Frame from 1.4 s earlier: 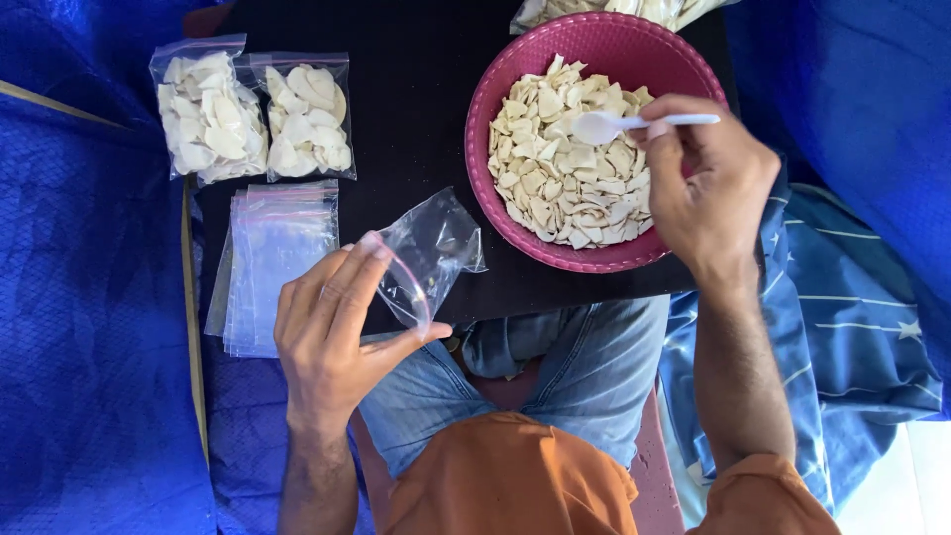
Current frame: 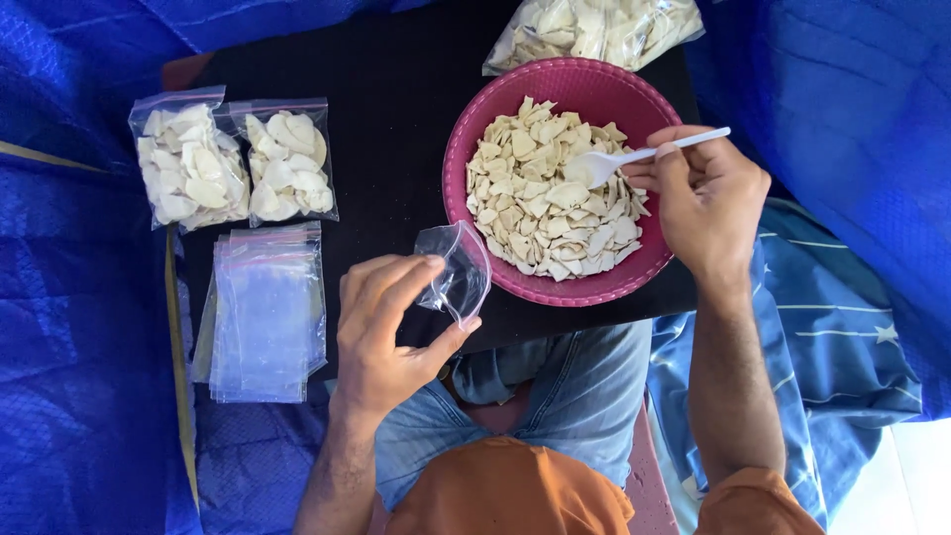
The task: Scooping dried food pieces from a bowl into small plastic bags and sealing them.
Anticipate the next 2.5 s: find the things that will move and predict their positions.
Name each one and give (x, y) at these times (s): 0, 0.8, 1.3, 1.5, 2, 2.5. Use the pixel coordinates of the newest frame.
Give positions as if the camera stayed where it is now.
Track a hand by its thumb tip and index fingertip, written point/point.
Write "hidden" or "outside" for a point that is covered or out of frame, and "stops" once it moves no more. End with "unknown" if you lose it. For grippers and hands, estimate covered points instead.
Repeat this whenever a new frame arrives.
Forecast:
white plastic spoon: (636, 156) (629, 182) (578, 213) (563, 220) (564, 218) (582, 209)
left hand: (474, 306)/(442, 262) (466, 313)/(446, 290) (455, 312)/(433, 286) (457, 313)/(435, 287) (452, 316)/(429, 292) (451, 307)/(431, 284)
right hand: (677, 149)/(656, 144) (658, 171)/(647, 165) (603, 211)/(591, 198) (580, 217)/(576, 209) (588, 213)/(579, 204) (619, 199)/(601, 190)

